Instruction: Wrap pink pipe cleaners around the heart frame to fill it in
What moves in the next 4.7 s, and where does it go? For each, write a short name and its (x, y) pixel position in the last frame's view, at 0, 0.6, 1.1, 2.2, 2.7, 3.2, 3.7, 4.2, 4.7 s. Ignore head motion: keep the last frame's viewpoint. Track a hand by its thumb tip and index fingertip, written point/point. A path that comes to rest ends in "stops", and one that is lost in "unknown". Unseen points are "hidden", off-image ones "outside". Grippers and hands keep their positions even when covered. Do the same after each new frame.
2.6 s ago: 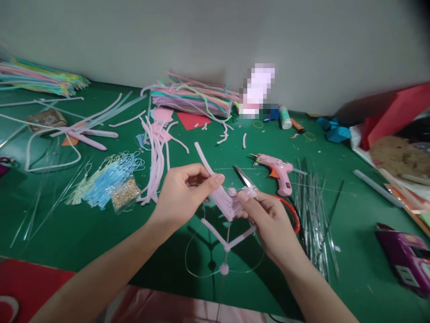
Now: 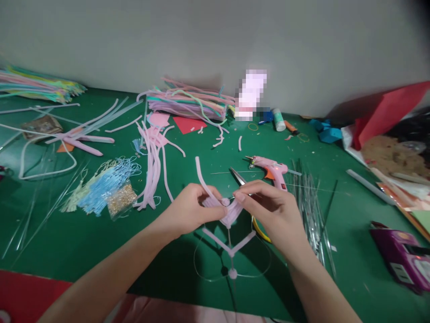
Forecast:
wire heart frame with pink pipe cleaners: (228, 225) (227, 226) (221, 218) (219, 220) stops
left hand: (230, 211)/(224, 210) (228, 216)/(225, 213) (232, 199)/(226, 204) (227, 203)/(219, 208) (230, 205)/(214, 212) (225, 208)/(220, 213) (229, 208)/(222, 211) (228, 207)/(221, 210) (229, 210)/(224, 211)
right hand: (237, 196)/(237, 199) (236, 192)/(238, 200) (239, 189)/(239, 190) (241, 195)/(239, 179) (235, 198)/(239, 203) (243, 197)/(243, 203) (238, 196)/(238, 202) (240, 196)/(242, 202) (237, 197)/(236, 203)

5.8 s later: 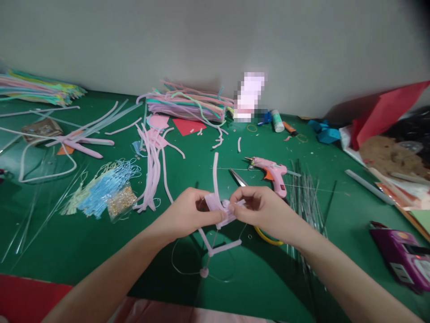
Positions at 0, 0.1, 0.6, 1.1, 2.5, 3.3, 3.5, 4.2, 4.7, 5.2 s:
left hand: (228, 215)/(219, 220) (228, 214)/(220, 219) (226, 207)/(219, 210) (224, 212)/(220, 210) (227, 208)/(219, 208) (225, 208)/(220, 208) (226, 209)/(219, 207) (226, 211)/(219, 208) (224, 211)/(220, 209) (228, 213)/(226, 214)
right hand: (229, 212)/(230, 212) (229, 211)/(230, 211) (231, 205)/(229, 205) (226, 209)/(225, 210) (234, 193)/(232, 197) (234, 196)/(234, 199) (228, 199)/(229, 204) (239, 187)/(233, 205) (228, 201)/(226, 206) (229, 203)/(227, 209)

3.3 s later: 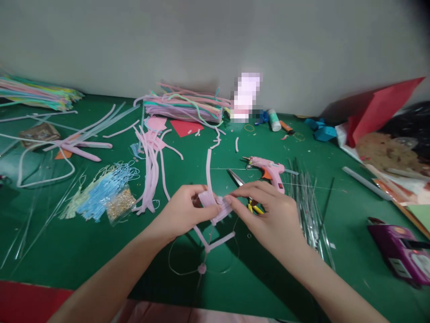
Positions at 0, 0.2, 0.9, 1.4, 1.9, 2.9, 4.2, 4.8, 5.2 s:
left hand: (223, 208)/(218, 208) (224, 209)/(217, 208) (224, 211)/(217, 208) (222, 211)/(218, 210) (226, 213)/(225, 214) (228, 216)/(228, 211) (224, 205)/(220, 208) (217, 193)/(211, 196) (216, 190)/(209, 198)
right hand: (232, 196)/(232, 199) (226, 199)/(227, 204) (236, 187)/(231, 205) (226, 201)/(224, 206) (227, 203)/(226, 209) (220, 202)/(224, 208) (220, 206)/(224, 209) (213, 204)/(213, 205) (212, 203)/(213, 204)

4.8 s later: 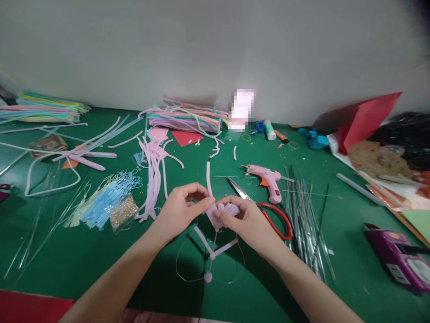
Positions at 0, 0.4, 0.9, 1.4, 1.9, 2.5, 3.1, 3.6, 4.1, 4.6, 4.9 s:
wire heart frame with pink pipe cleaners: (217, 230) (217, 231) (218, 233) (214, 235) (215, 227) (213, 231) (213, 233) (211, 235) (214, 225) (212, 229) (208, 231)
left hand: (216, 200)/(211, 203) (216, 198)/(209, 204) (216, 201)/(210, 206) (209, 199)/(204, 209) (213, 198)/(211, 202) (216, 203)/(215, 205) (218, 210)/(215, 207) (214, 201)/(205, 215) (219, 209)/(210, 204) (221, 214)/(214, 209) (219, 212)/(210, 217)
right hand: (213, 211)/(214, 212) (212, 209)/(213, 211) (211, 207)/(213, 211) (207, 210)/(208, 213) (215, 201)/(215, 193) (216, 200)/(211, 193) (217, 201)/(210, 202) (213, 202)/(212, 208) (232, 192)/(223, 191) (230, 194)/(224, 196) (223, 198)/(226, 204)

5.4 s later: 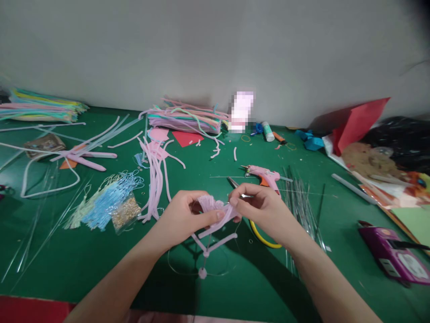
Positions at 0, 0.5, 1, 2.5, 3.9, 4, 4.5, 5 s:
wire heart frame with pink pipe cleaners: (212, 230) (216, 226) (217, 226) (221, 227) (223, 230) stops
left hand: (228, 213)/(209, 219) (220, 206)/(213, 211) (222, 203)/(215, 209) (230, 217)/(226, 216) (230, 219)/(224, 222) (232, 218)/(224, 222) (229, 217)/(215, 224) (229, 215)/(216, 223)
right hand: (227, 203)/(232, 206) (231, 204)/(224, 195) (212, 225)/(217, 225) (233, 185)/(230, 199) (236, 204)/(236, 206) (238, 201)/(238, 206) (236, 209)/(236, 205) (230, 213)/(233, 210)

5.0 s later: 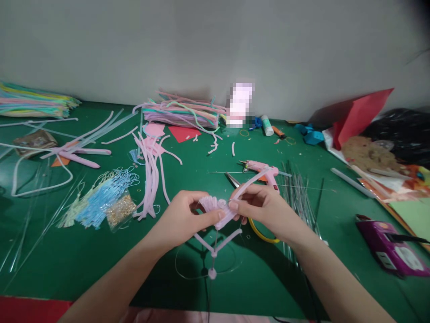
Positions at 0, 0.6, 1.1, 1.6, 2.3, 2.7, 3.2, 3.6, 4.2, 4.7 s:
wire heart frame with pink pipe cleaners: (217, 229) (210, 229) (205, 225) (205, 225) (201, 223) (204, 228) (209, 229) (214, 221) (219, 222) (219, 228)
left hand: (225, 212)/(212, 220) (224, 204)/(218, 210) (224, 199)/(221, 204) (222, 199)/(220, 205) (217, 197)/(217, 203) (224, 202)/(222, 208) (223, 200)/(223, 206) (225, 207)/(222, 207) (229, 213)/(229, 209) (228, 220)/(227, 215)
right hand: (226, 210)/(230, 206) (223, 208)/(226, 204) (221, 206)/(223, 195) (221, 203)/(220, 201) (232, 221)/(216, 202) (222, 201)/(224, 208) (228, 204)/(230, 208) (235, 194)/(237, 200) (231, 199)/(227, 196) (232, 190)/(230, 200)

